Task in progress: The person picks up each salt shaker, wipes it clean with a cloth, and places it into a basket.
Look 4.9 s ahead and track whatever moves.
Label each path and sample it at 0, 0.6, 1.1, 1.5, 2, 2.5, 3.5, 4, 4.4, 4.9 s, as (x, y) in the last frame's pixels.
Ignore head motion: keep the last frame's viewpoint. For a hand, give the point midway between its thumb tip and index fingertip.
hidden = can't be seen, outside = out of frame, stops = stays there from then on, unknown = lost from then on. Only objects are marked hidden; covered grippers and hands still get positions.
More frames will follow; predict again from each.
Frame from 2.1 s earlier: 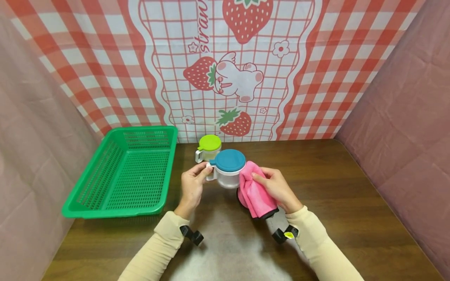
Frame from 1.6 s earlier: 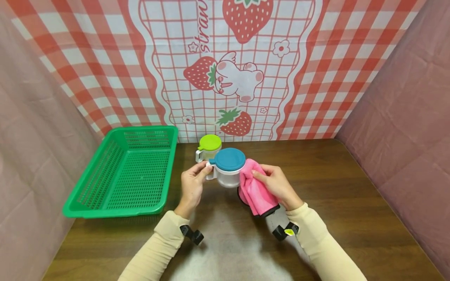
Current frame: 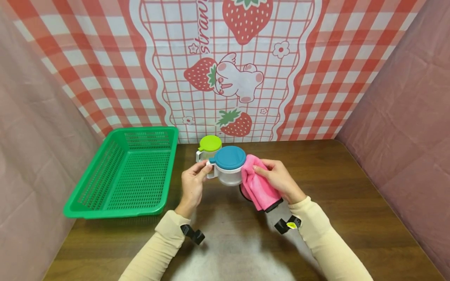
salt shaker with blue lid: (230, 165) (230, 164) (229, 165) (230, 167) (231, 171) (232, 173) (237, 182) (239, 186) (238, 182) (230, 174)
left hand: (215, 162) (215, 162) (215, 163) (215, 165) (216, 167) (216, 167) (222, 172) (225, 174) (223, 171) (216, 166)
right hand: (257, 165) (256, 165) (256, 164) (257, 164) (257, 164) (258, 164) (257, 165) (256, 166) (261, 164) (266, 168)

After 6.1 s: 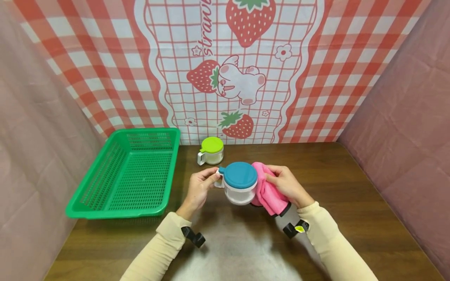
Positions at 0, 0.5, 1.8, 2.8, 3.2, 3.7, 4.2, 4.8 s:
salt shaker with blue lid: (240, 182) (240, 187) (245, 196) (241, 193) (245, 199) (250, 204) (247, 199) (241, 188)
pink cloth: (268, 190) (268, 189) (262, 183) (267, 192) (266, 192) (249, 177) (248, 172) (265, 180)
left hand: (224, 172) (226, 174) (233, 179) (227, 178) (233, 180) (237, 184) (235, 182) (227, 176)
right hand: (264, 172) (260, 171) (253, 169) (258, 174) (254, 176) (246, 177) (251, 172) (261, 163)

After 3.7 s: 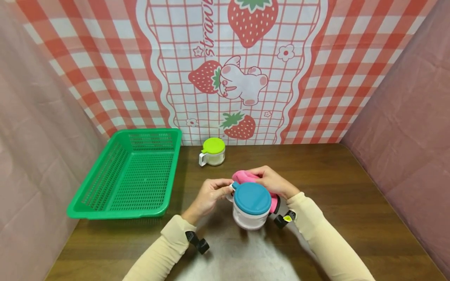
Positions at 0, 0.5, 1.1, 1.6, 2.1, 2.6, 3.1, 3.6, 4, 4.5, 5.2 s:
salt shaker with blue lid: (251, 205) (249, 201) (242, 189) (237, 183) (236, 181) (237, 181) (238, 182) (240, 185) (240, 186) (240, 189) (242, 195)
pink cloth: (250, 178) (250, 174) (266, 182) (269, 180) (270, 182) (272, 178) (266, 171) (259, 175) (257, 176) (253, 178) (249, 180)
left hand: (238, 185) (236, 183) (228, 177) (223, 174) (220, 172) (222, 173) (224, 175) (227, 175) (228, 175) (229, 176) (231, 178)
right hand: (247, 178) (252, 173) (262, 165) (267, 162) (267, 164) (267, 163) (264, 161) (259, 166) (258, 171) (253, 174) (247, 176)

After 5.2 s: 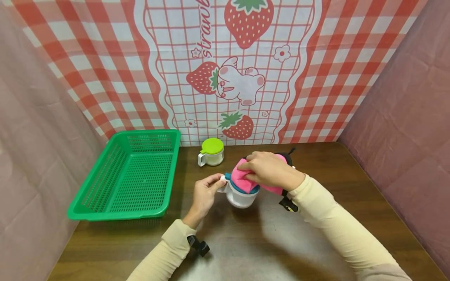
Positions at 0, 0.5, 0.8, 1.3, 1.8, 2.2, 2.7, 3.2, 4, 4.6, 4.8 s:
salt shaker with blue lid: (241, 194) (243, 196) (244, 194) (244, 191) (242, 188) (239, 186) (237, 184) (236, 184) (238, 192) (243, 194) (243, 193)
pink cloth: (247, 179) (244, 177) (245, 175) (251, 174) (257, 175) (259, 177) (257, 179) (255, 179) (248, 180) (244, 178) (244, 177)
right hand: (245, 175) (244, 172) (244, 170) (249, 167) (255, 167) (257, 169) (254, 170) (252, 172) (246, 175) (242, 172) (242, 171)

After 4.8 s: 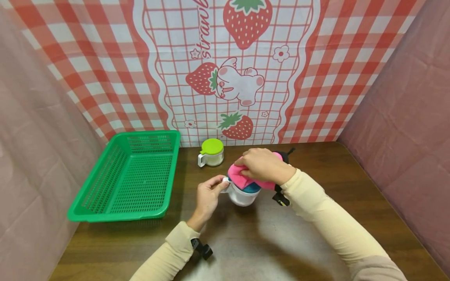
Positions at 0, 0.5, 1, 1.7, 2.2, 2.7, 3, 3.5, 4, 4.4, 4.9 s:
salt shaker with blue lid: (243, 194) (244, 193) (243, 190) (239, 186) (236, 184) (232, 181) (230, 181) (229, 178) (229, 178) (227, 176) (224, 172)
pink cloth: (243, 177) (244, 176) (248, 174) (256, 178) (256, 182) (257, 183) (259, 184) (263, 185) (270, 188) (274, 190) (276, 191)
left hand: (232, 179) (233, 180) (232, 180) (228, 178) (225, 177) (221, 177) (219, 176) (216, 175) (215, 175) (214, 175) (210, 171)
right hand: (242, 172) (242, 170) (246, 167) (253, 169) (252, 172) (252, 175) (254, 175) (257, 175) (264, 175) (270, 176) (272, 177)

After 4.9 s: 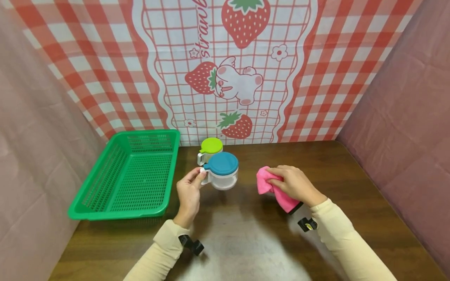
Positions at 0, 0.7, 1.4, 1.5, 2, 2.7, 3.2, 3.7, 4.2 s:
salt shaker with blue lid: (223, 170) (205, 154) (187, 139) (184, 137) (172, 133) (156, 129) (148, 133) (141, 137) (135, 142)
left hand: (209, 169) (191, 153) (173, 137) (171, 136) (159, 133) (145, 129) (139, 132) (133, 136) (127, 140)

